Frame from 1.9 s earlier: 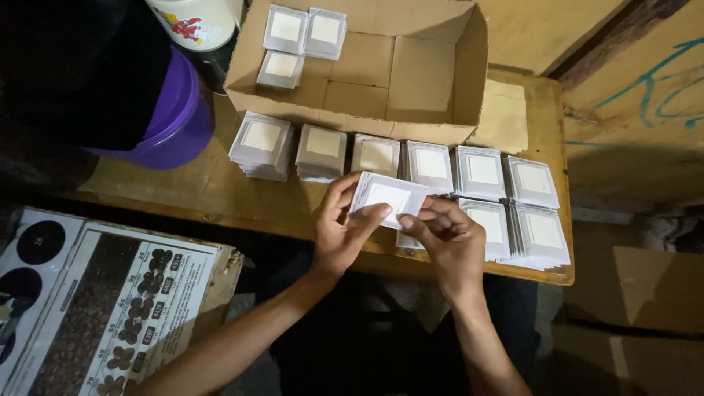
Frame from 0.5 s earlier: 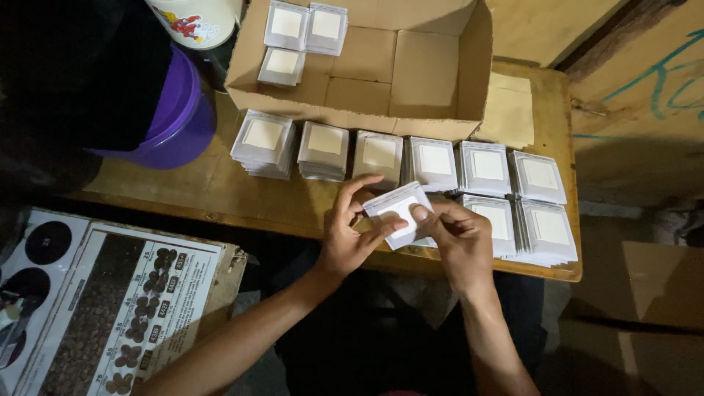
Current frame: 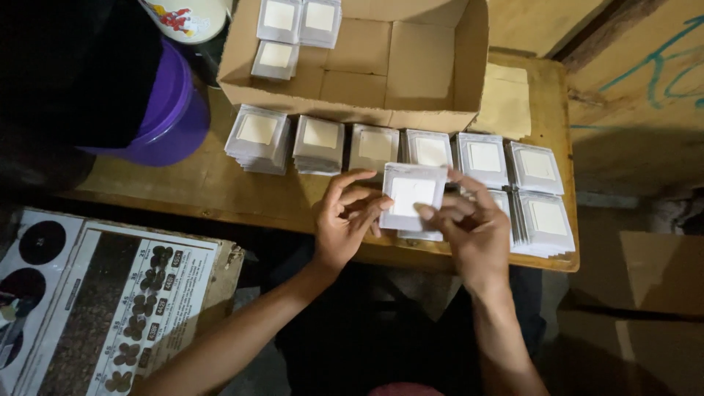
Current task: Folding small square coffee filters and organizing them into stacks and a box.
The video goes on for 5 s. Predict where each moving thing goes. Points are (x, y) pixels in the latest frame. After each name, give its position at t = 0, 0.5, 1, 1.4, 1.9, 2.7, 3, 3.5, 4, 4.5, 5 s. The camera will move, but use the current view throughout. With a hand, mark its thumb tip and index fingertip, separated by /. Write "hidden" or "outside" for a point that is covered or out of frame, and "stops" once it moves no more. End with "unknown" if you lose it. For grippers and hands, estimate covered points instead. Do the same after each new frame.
white square coffee filter: (412, 198) (421, 206) (423, 218) (417, 214) (424, 212) stops
left hand: (389, 203)/(372, 175) (404, 215)/(389, 176) (415, 229)/(407, 213) (412, 221)/(406, 213) (418, 225)/(415, 218) (416, 221)/(411, 212) (415, 222)/(411, 213) (413, 222)/(410, 213) (415, 223)/(411, 216) (424, 237)/(415, 212) (421, 244)/(414, 215)
right hand: (419, 213)/(443, 171) (426, 220)/(446, 198) (441, 252)/(438, 239) (432, 266)/(438, 239) (437, 273)/(453, 236) (426, 277)/(442, 242) (426, 277)/(441, 242) (434, 291)/(448, 254) (432, 281)/(439, 250) stops

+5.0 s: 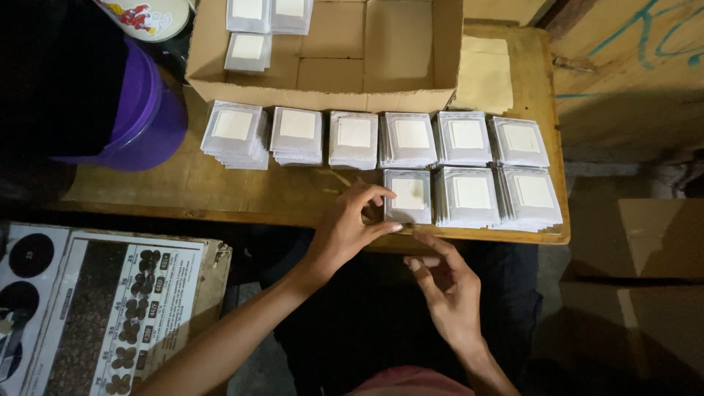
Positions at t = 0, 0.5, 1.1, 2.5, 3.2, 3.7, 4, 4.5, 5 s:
white square coffee filter: (248, 10) (248, 10) (248, 10) (248, 10) (240, 1) outside (352, 28) (425, 130) (392, 190)
left hand: (401, 228)/(393, 199) (399, 216)/(394, 198) (373, 187)/(370, 176) (209, 25)/outside (205, 10)/outside outside (292, 42)/(285, 24) (391, 211)/(382, 180) (369, 211)/(371, 198)
right hand: (413, 264)/(419, 236) (403, 258)/(413, 218) (413, 265)/(406, 242) (220, 10)/outside (222, 25)/outside outside (323, 43)/(333, 11) (418, 148)/(433, 129) (381, 210)/(386, 195)

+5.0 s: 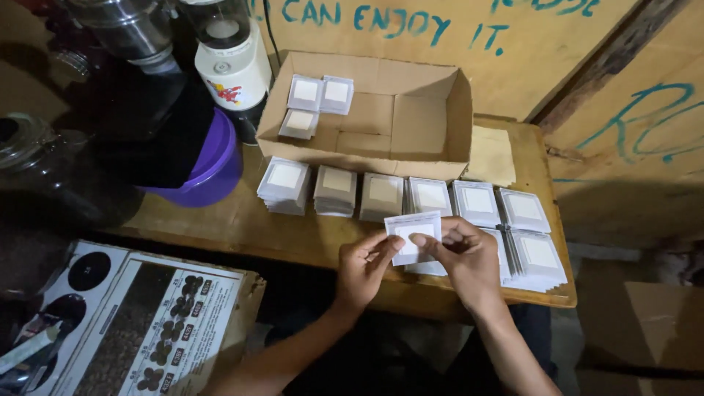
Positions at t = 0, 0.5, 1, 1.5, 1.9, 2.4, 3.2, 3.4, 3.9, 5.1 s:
white square coffee filter: (414, 238) (415, 249) (405, 249) (415, 262) (403, 253) (415, 267) (401, 273) (403, 283) (413, 276) (409, 255)
left hand: (402, 242)/(404, 232) (406, 249)/(399, 249) (396, 246)/(392, 249) (404, 249)/(396, 253) (388, 239)/(383, 241) (407, 251)/(395, 260) (389, 240)/(396, 246) (396, 246)/(403, 251) (403, 255)/(406, 237) (404, 251)/(386, 227)
right hand: (414, 240)/(418, 228) (431, 232)/(426, 232) (410, 249)/(409, 254) (397, 271)/(400, 261) (413, 263)/(408, 269) (424, 253)/(422, 257) (442, 250)/(425, 244) (431, 276)/(407, 249) (422, 265)/(426, 259) (414, 262)/(421, 261)

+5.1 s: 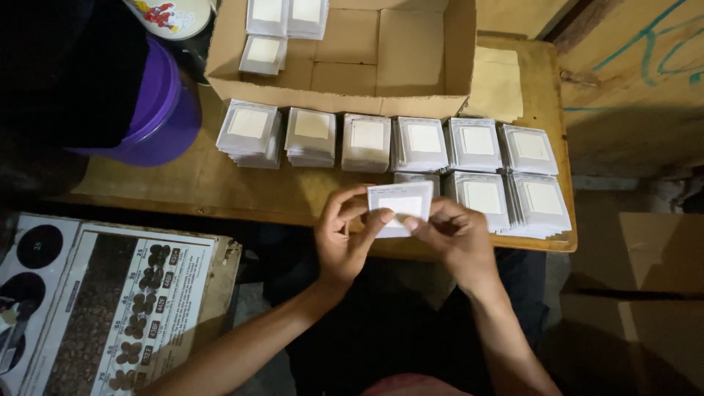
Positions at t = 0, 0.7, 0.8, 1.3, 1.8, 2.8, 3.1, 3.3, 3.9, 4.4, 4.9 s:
white square coffee filter: (399, 209) (390, 201) (394, 206) (402, 209) (404, 218) (396, 220) (394, 205) (387, 206) (416, 206) (428, 196) (430, 195)
left hand: (391, 214)/(368, 186) (385, 211)/(355, 177) (392, 213)/(357, 176) (386, 211)/(364, 177) (371, 206)/(350, 185) (387, 208)/(377, 187) (389, 208)/(353, 175) (377, 199)/(354, 181) (412, 219)/(402, 201) (428, 226)/(416, 186) (423, 222)/(416, 185)
right hand: (404, 223)/(411, 221) (414, 210)/(406, 218) (418, 207)/(409, 216) (410, 210)/(410, 210) (409, 218)/(415, 216) (396, 232)/(406, 216) (404, 232)/(416, 207) (393, 234)/(407, 209) (420, 242)/(420, 227) (448, 239)/(447, 216) (447, 249)/(450, 222)

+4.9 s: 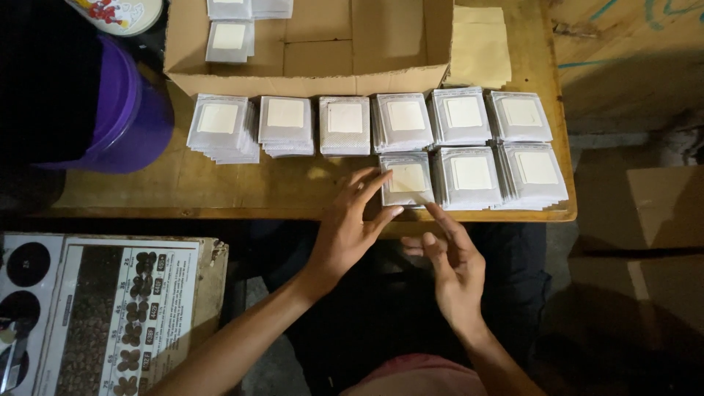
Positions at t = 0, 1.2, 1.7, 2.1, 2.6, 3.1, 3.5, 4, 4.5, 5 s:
left hand: (402, 209)/(392, 170) (389, 209)/(392, 175) (390, 209)/(389, 171) (396, 207)/(386, 165) (393, 209)/(381, 163) (398, 210)/(384, 166) (357, 181)/(356, 162) (307, 120)/(301, 94) outside outside
right hand: (431, 235)/(433, 206) (403, 238)/(397, 211) (405, 239)/(400, 211) (407, 233)/(406, 201) (405, 229)/(406, 197) (412, 244)/(398, 227) (459, 212)/(445, 203) (448, 129)/(432, 117) outside outside

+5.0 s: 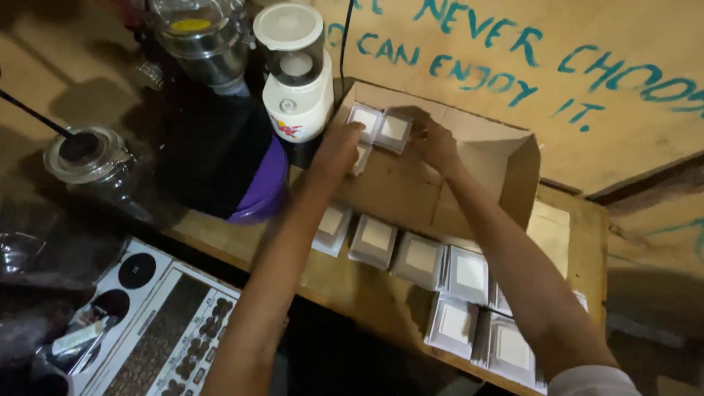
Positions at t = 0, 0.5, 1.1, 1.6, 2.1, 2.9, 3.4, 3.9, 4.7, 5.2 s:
white square coffee filter: (394, 131) (394, 131) (394, 133) (395, 129) (398, 128) (453, 224) (469, 294) (449, 294) (447, 308) (427, 322)
left hand: (363, 139)/(364, 130) (357, 152)/(358, 148) (354, 149)/(355, 145) (355, 142)/(353, 144) (357, 135)/(354, 147) (453, 235)/(438, 210) (506, 300)/(501, 297) (474, 292)/(473, 293) (468, 291)/(470, 295) (473, 289)/(475, 298)
right hand: (414, 140)/(414, 126) (384, 140)/(389, 117) (374, 151)/(391, 114) (390, 139)/(404, 119) (395, 144)/(404, 123) (470, 253)/(476, 232) (512, 301)/(514, 295) (486, 288)/(483, 291) (490, 297)/(488, 295) (483, 327)/(482, 315)

